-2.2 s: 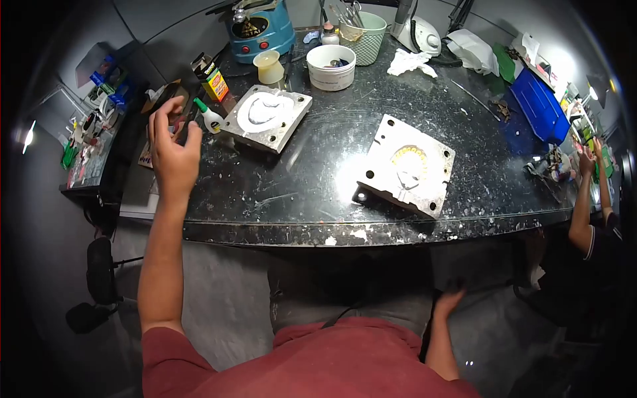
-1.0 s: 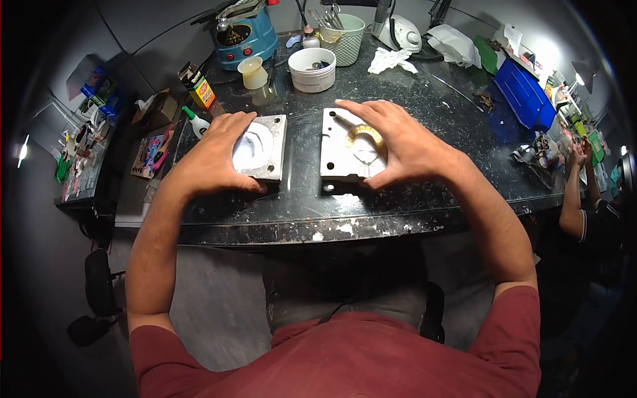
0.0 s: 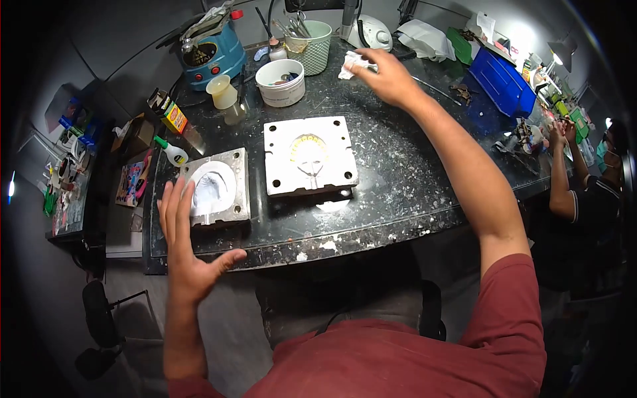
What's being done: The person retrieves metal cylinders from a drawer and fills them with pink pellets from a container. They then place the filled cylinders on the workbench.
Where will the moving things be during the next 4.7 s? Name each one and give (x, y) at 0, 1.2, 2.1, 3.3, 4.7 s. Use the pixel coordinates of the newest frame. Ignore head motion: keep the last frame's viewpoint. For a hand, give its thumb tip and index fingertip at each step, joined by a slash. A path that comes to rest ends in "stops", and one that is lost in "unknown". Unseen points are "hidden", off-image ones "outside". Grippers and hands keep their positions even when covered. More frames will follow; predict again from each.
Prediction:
crumpled white tissue: (354, 66) (426, 110) (429, 117) hidden hidden
left hand: (250, 256)/(190, 182) (189, 265)/(169, 250) (214, 325)/(216, 328) (267, 316)/(279, 330) (149, 291)/(155, 293)
right hand: (346, 68)/(359, 51) (414, 80)/(403, 98) (418, 86)/(404, 94) (313, 63)/(304, 58) (180, 343)/(192, 336)

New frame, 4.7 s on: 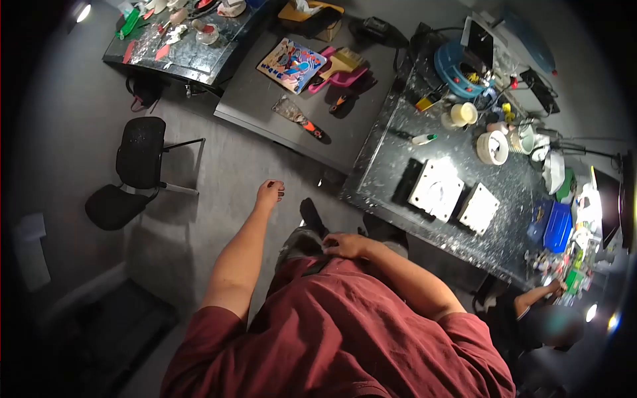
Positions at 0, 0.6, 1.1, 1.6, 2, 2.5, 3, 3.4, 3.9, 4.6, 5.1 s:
gray drawer of slim white boxes: hidden hidden (295, 148) (291, 155) (281, 173) (278, 189) stops
clear plastic bag of metal cylinders: hidden hidden hidden hidden (300, 177) (297, 196) (284, 200) (272, 190) (264, 184) (264, 194) (263, 187)
left hand: (280, 182)/(282, 184) (250, 267)/(237, 258) (230, 288)/(223, 277) (231, 286)/(224, 275) (232, 286)/(225, 275) (230, 284)/(225, 277) (255, 234)/(252, 224) (260, 199)/(259, 193) (251, 191)/(253, 188) (253, 196)/(254, 191) (249, 187)/(250, 185)
right hand: (324, 251)/(325, 244) (292, 174)/(289, 178) (297, 151)/(295, 150) (289, 162)/(287, 161) (268, 178)/(267, 179) (307, 204)/(314, 199) (293, 200)/(296, 193) (276, 197)/(277, 193) (283, 188)/(289, 184) (271, 204)/(269, 198) (271, 192)/(275, 188)

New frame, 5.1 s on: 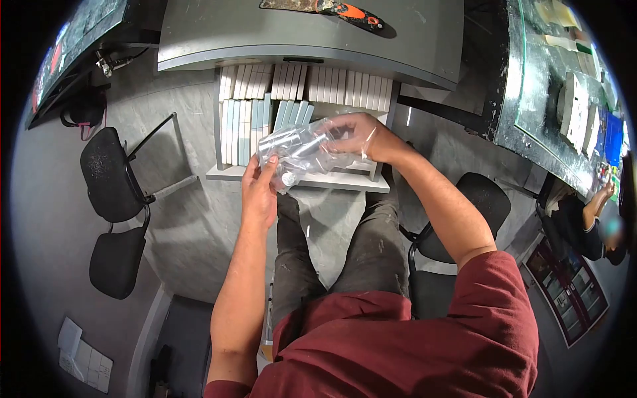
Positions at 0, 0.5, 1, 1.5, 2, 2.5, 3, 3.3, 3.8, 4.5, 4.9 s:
clear plastic bag of metal cylinders: (307, 149) (313, 148) (310, 165) (307, 170) (311, 210) (328, 198) (339, 197) (356, 182) (350, 136) (370, 128) (370, 128)
short aluminum cylinder: hidden hidden hidden hidden hidden hidden hidden hidden (377, 148) (352, 152) (353, 147)
left hand: (274, 156)/(271, 149) (281, 154)/(282, 148) (272, 153)/(287, 155) (269, 167)/(286, 170) (276, 203)/(280, 204) (298, 201)/(300, 203) (324, 203)/(326, 210) (318, 199)/(324, 202) (328, 151)/(315, 147) (352, 160)/(347, 144) (353, 155)/(348, 138)
right hand: (321, 150)/(320, 137) (337, 116)/(323, 129) (328, 174)/(316, 170) (316, 177)/(313, 175) (309, 217)/(305, 213) (331, 202)/(332, 202) (336, 201)/(339, 195) (364, 173)/(367, 169) (385, 151)/(383, 151) (365, 152)/(359, 150) (367, 149)/(360, 149)

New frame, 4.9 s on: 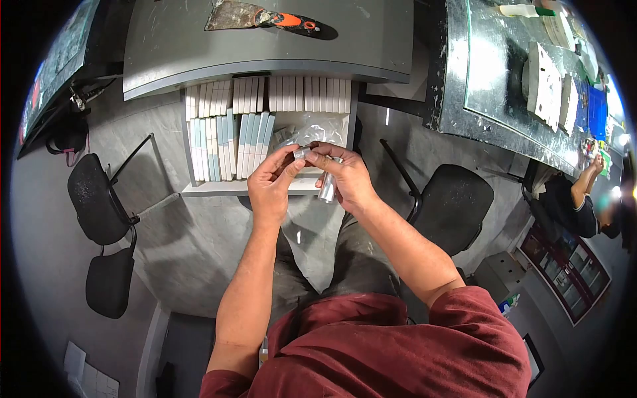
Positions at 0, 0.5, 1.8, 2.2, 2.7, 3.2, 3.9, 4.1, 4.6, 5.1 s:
long aluminum cylinder: (329, 180) (321, 177) (317, 184) (315, 177) (311, 189) (306, 203) (312, 203) (306, 197) (307, 205) (315, 200)
short aluminum cylinder: (301, 154) (284, 156) (274, 152) (276, 147) (272, 158) (273, 156) (264, 162) (263, 157) (253, 168) (261, 168)
small round metal cap: hidden hidden hidden hidden hidden hidden (271, 158) (268, 153) (258, 165) (267, 163)
left hand: (302, 163)/(296, 146) (282, 165)/(283, 141) (263, 147)/(276, 169) (267, 138)/(281, 164) (259, 132)/(278, 171) (250, 139)/(280, 159) (255, 143)/(272, 175) (239, 141)/(270, 171) (223, 149)/(257, 184) (244, 134)/(281, 153)
right hand: (313, 155)/(308, 156) (292, 154)/(295, 159) (284, 172)/(287, 161) (282, 162)/(291, 152) (272, 176)/(281, 162) (277, 167)/(281, 168) (278, 181)/(274, 167) (275, 177)/(271, 166) (267, 180)/(263, 170) (276, 173)/(272, 163)

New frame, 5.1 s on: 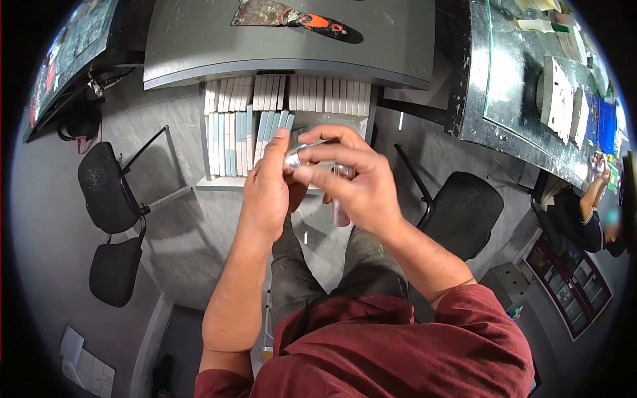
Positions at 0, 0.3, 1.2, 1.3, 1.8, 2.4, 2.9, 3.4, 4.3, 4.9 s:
gray drawer of slim white boxes: (284, 132) (284, 132) (284, 132) (284, 132) (281, 141) (274, 119) hidden hidden hidden hidden
long aluminum cylinder: (341, 197) (334, 196) (372, 176) (375, 174) (294, 108) (286, 138) (344, 160) (345, 144) (300, 132) (343, 251)
short aluminum cylinder: (290, 163) (295, 158) (280, 148) (300, 150) hidden hidden hidden hidden hidden hidden
small round metal cap: (296, 159) (299, 156) (334, 125) (342, 130) hidden hidden hidden (327, 98) hidden hidden
gray drawer of tools and containers: hidden hidden hidden hidden (288, 74) (255, 75) (267, 118) (267, 118) (269, 151) (281, 163)
small white and pink dotted box: hidden hidden hidden hidden hidden hidden (192, 107) (194, 138) (194, 116) (194, 116)
container with yellow lid: hidden hidden hidden hidden hidden hidden hidden (249, 69) (249, 81) (224, 165)
left hand: (273, 129)/(307, 150) (275, 144)/(302, 168) (265, 141)/(281, 147) (308, 151)/(297, 143) (284, 183)/(265, 197) (254, 151)/(273, 149) (214, 184)/(208, 181) (205, 158)/(193, 156) (268, 189)/(259, 176) (231, 216)/(241, 207)
right hand: (306, 169)/(301, 159) (303, 175)/(303, 168) (356, 116)/(342, 122) (362, 116)/(341, 118) (282, 85)/(283, 90) (284, 99)/(277, 102) (331, 123)/(325, 119) (331, 109)/(330, 99) (276, 88)/(285, 104) (294, 198)/(302, 219)

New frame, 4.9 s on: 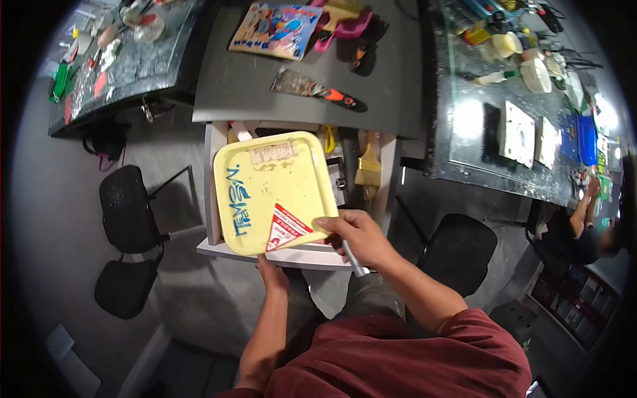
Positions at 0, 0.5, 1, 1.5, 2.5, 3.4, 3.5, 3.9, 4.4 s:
long aluminum cylinder: (353, 257) (515, 222) (517, 201) (516, 213) (382, 242) hidden hidden hidden hidden
gray drawer of tools and containers: (304, 204) (305, 167) stops
container with yellow lid: (275, 193) (475, 126) (488, 110) (487, 108) (479, 109) stops
black metal screw press frame: (337, 179) (307, 148) (286, 156) (226, 35) (247, 57) (245, 70) stops
left hand: (257, 245)/(264, 241) (295, 162)/(280, 165) (252, 191)/(250, 189) (225, 84)/(204, 81) (250, 99)/(211, 87) (281, 184)/(266, 171) (292, 187)/(280, 177) (313, 185)/(307, 184) (316, 183)/(306, 181)
right hand: (321, 218)/(325, 236) (510, 175)/(503, 190) (520, 156)/(511, 166) (516, 149)/(515, 177) (351, 236)/(359, 237) (355, 233)/(356, 233) (364, 232)/(365, 233) (389, 230)/(392, 235) (395, 225)/(390, 230)

